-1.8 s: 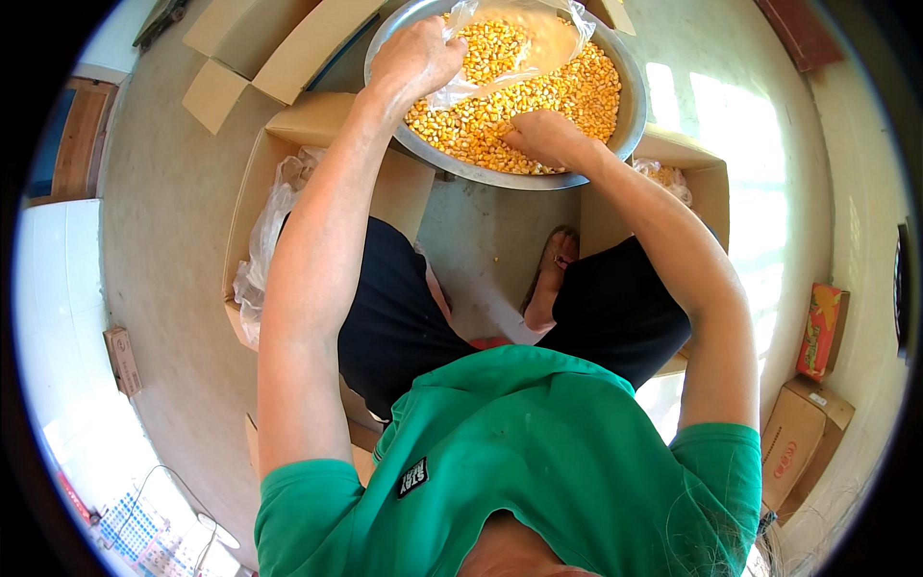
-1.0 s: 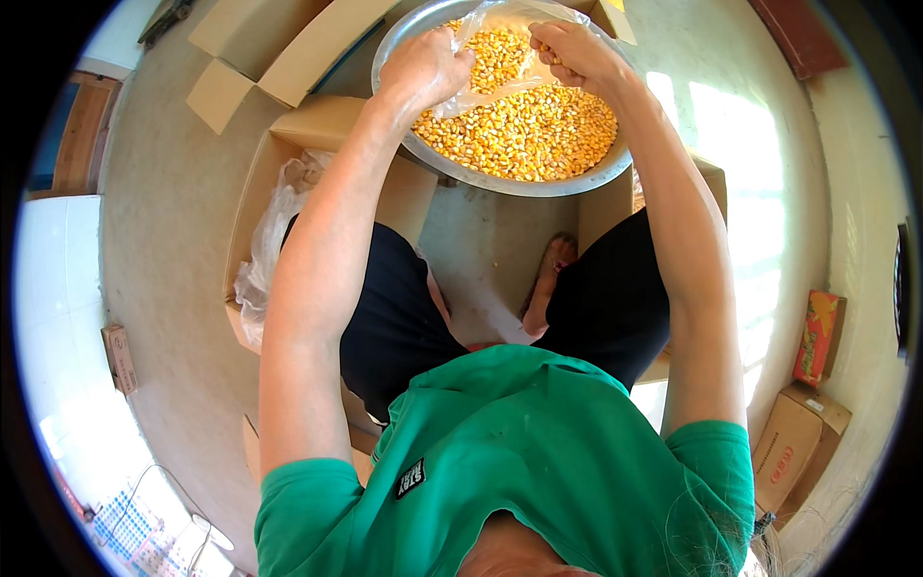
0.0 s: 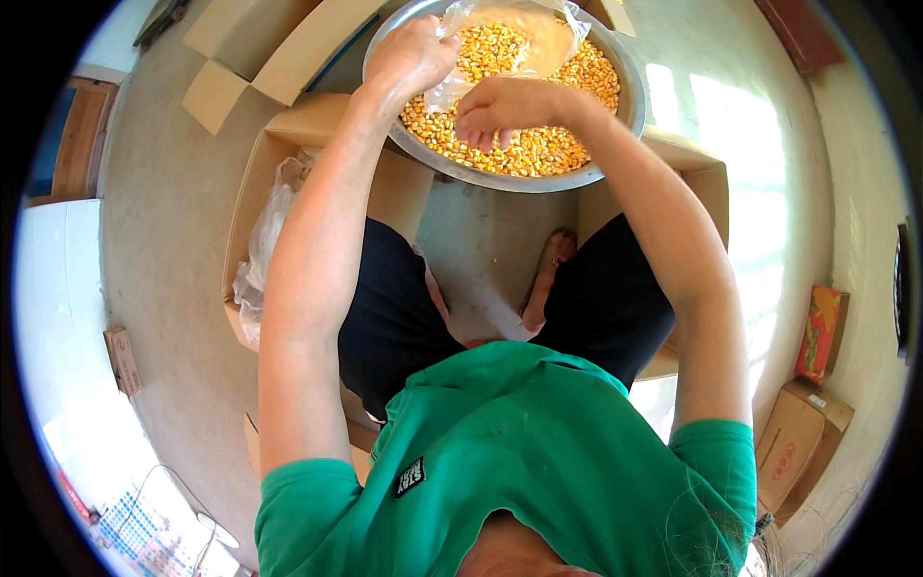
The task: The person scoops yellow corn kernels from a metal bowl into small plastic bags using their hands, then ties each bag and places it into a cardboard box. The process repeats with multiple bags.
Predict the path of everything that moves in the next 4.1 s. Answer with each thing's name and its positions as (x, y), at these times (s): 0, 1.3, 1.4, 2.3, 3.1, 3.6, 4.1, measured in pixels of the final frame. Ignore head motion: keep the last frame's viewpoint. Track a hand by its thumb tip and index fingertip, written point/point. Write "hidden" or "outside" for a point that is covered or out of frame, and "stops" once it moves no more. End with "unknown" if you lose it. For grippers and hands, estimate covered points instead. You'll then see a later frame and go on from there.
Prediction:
clear plastic bag of corn kernels: (508, 45) (505, 50) (506, 51) (506, 51) (491, 49) (477, 59) (495, 43)
left hand: (454, 42)/(434, 37) (453, 45)/(437, 40) (453, 45)/(437, 40) (456, 46)/(437, 40) (457, 60)/(436, 52) (440, 62)/(411, 63) (413, 59)/(391, 66)
right hand: (464, 125)/(466, 138) (569, 109)/(569, 105) (559, 112)/(563, 109) (494, 151)/(510, 150) (517, 51)/(518, 68) (475, 32)/(475, 39) (438, 104)/(444, 98)

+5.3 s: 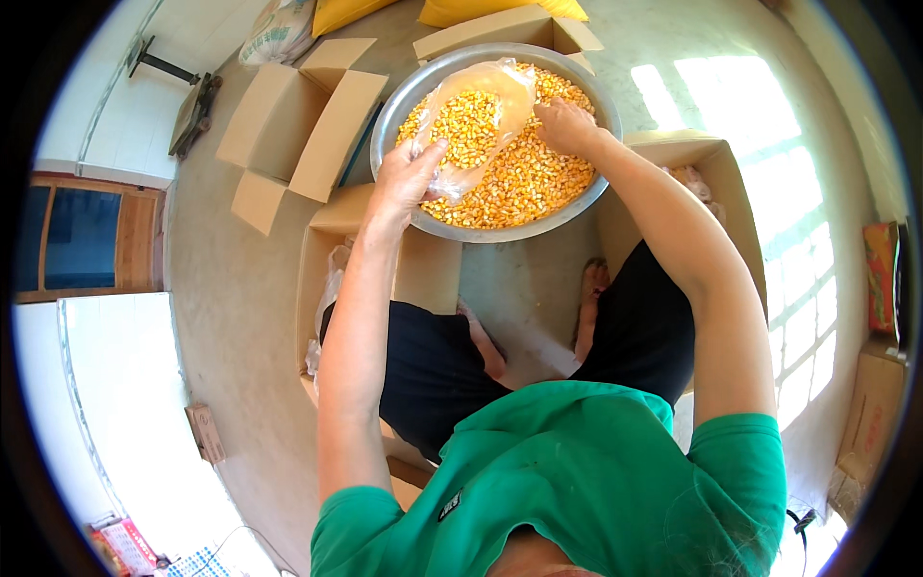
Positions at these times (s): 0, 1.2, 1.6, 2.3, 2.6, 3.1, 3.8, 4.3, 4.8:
clear plastic bag of corn kernels: (477, 123) (474, 123) (473, 124) (465, 132) (460, 143) (462, 139) (474, 123) stops
left hand: (446, 139)/(440, 156) (431, 143)/(429, 158) (432, 144)/(429, 158) (437, 148)/(429, 161) (430, 147)/(423, 163) (428, 146)/(421, 161) (427, 133)/(422, 156) stops
right hand: (545, 124)/(546, 119) (496, 214)/(508, 207) (514, 199)/(524, 198) (458, 108)/(468, 121) (439, 127)/(438, 125) (461, 117)/(465, 131) (560, 152)/(561, 152) (489, 211)/(506, 203) (497, 222)/(506, 215)

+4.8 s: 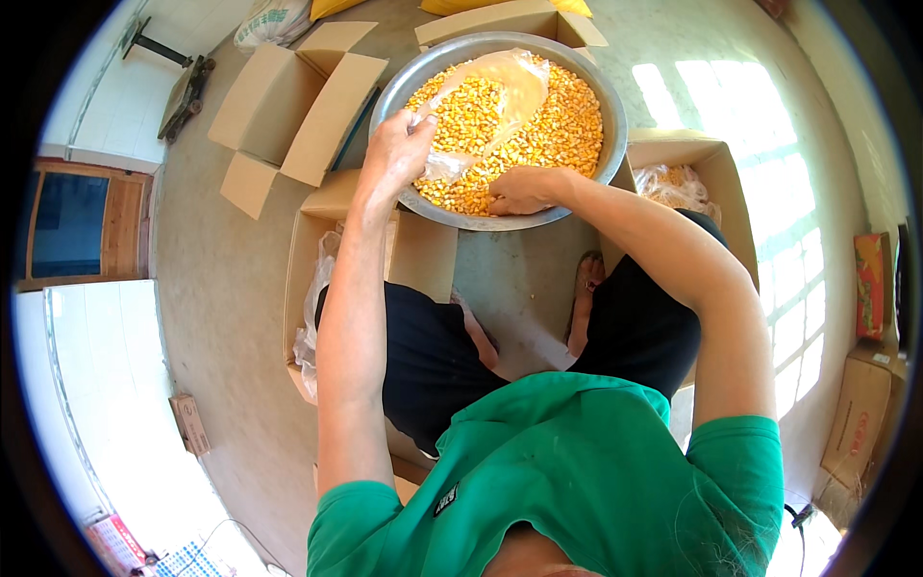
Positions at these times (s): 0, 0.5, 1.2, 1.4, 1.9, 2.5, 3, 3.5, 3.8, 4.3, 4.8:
clear plastic bag of corn kernels: (480, 110) (482, 109) (470, 118) (463, 124) (464, 119) (465, 120) (478, 110) stops
right hand: (497, 211)/(504, 205) (520, 192)/(530, 188) (476, 101)/(491, 112) (451, 114)/(467, 119) (447, 58)/(451, 63) (461, 78)/(466, 94) (556, 125)/(559, 128) (515, 186)/(520, 185) (476, 204)/(494, 197) (489, 211)/(501, 205) (515, 189)/(526, 188)

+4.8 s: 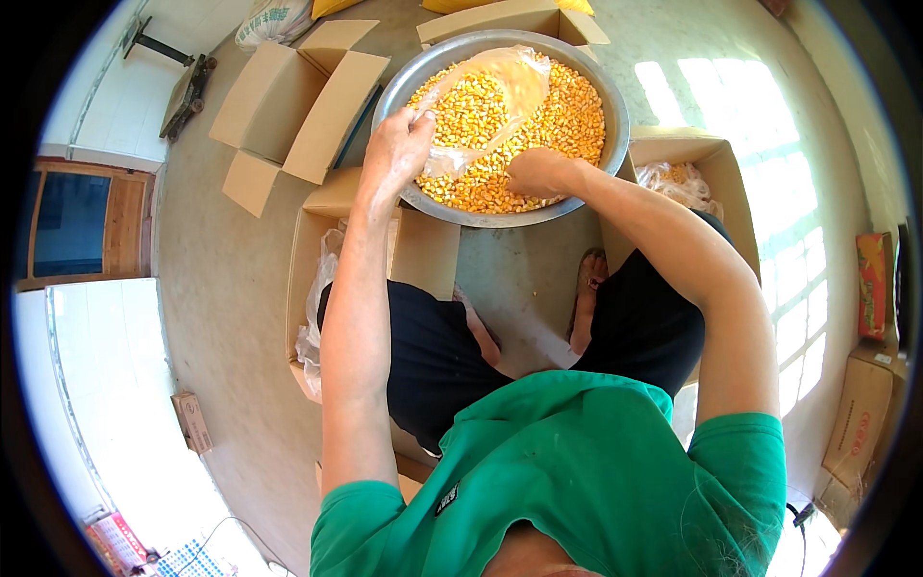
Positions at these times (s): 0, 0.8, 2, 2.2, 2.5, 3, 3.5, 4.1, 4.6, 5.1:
clear plastic bag of corn kernels: (480, 105) (469, 124) (475, 105) (476, 105) (476, 106) (475, 107) (470, 114) (483, 97) (478, 96) (464, 105)
left hand: (429, 118)/(418, 133) (442, 139)/(425, 140) (427, 127)/(415, 130) (429, 125)/(417, 131) (428, 127)/(415, 132) (435, 131)/(422, 139) (425, 178)/(412, 175) (438, 119)/(442, 128) (456, 120)/(457, 129) (435, 126)/(442, 139)
right hand: (517, 187)/(529, 186) (446, 91)/(462, 101) (462, 205)/(458, 205) (471, 207)/(469, 207) (498, 209)/(501, 207) (541, 195)/(541, 188) (523, 202)/(527, 198) (517, 160)/(530, 161) (554, 105)/(565, 121) (470, 100)/(480, 110)

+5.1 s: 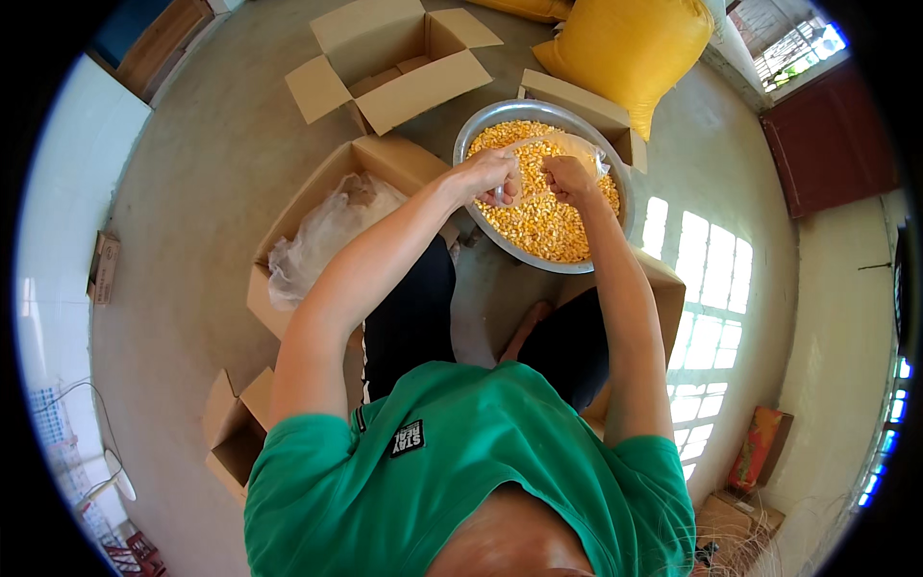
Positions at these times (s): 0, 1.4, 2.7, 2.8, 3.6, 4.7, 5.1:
clear plastic bag of corn kernels: (545, 167) (593, 190) (582, 194) (582, 194) (573, 189) (568, 204) (556, 187)
left hand: (518, 167)/(515, 178) (579, 145)/(578, 149) (559, 135)/(552, 139) (560, 136)/(554, 140) (589, 141)/(581, 146) (572, 200)/(561, 194) (568, 183)/(563, 175)
right hand: (542, 161)/(543, 172) (641, 161)/(633, 167) (643, 176)/(636, 183) (645, 176)/(637, 182) (615, 166)/(607, 161) (604, 160)/(598, 162) (591, 184)/(593, 178)

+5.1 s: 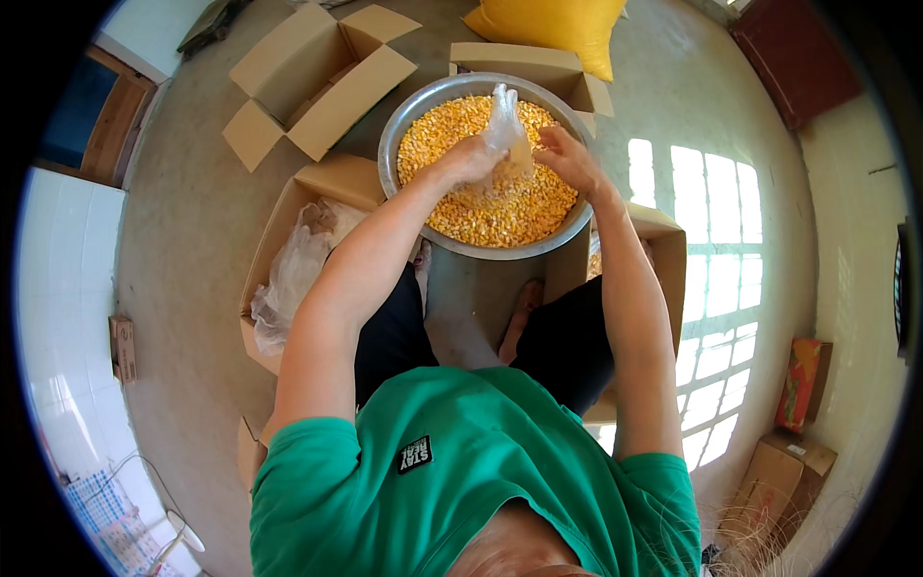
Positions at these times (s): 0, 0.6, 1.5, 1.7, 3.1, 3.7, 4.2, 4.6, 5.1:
clear plastic bag of corn kernels: (500, 162) (486, 165) (486, 171) (485, 173) (479, 161) (483, 167) (490, 163) stops
left hand: (511, 154)/(507, 146) (495, 152)/(487, 147) (492, 165)/(487, 155) (506, 162)/(505, 159) (492, 185)/(489, 161) (504, 167)/(506, 149) (499, 161)/(497, 154) (491, 151)/(486, 145) (491, 152)/(489, 144)
right hand: (538, 148)/(542, 139) (495, 176)/(495, 166) (500, 165)/(503, 167) (492, 169)/(488, 169) (483, 141)/(488, 140) (487, 143)/(488, 138) (494, 139)/(493, 128) (506, 166)/(508, 161) (483, 172)/(478, 167)

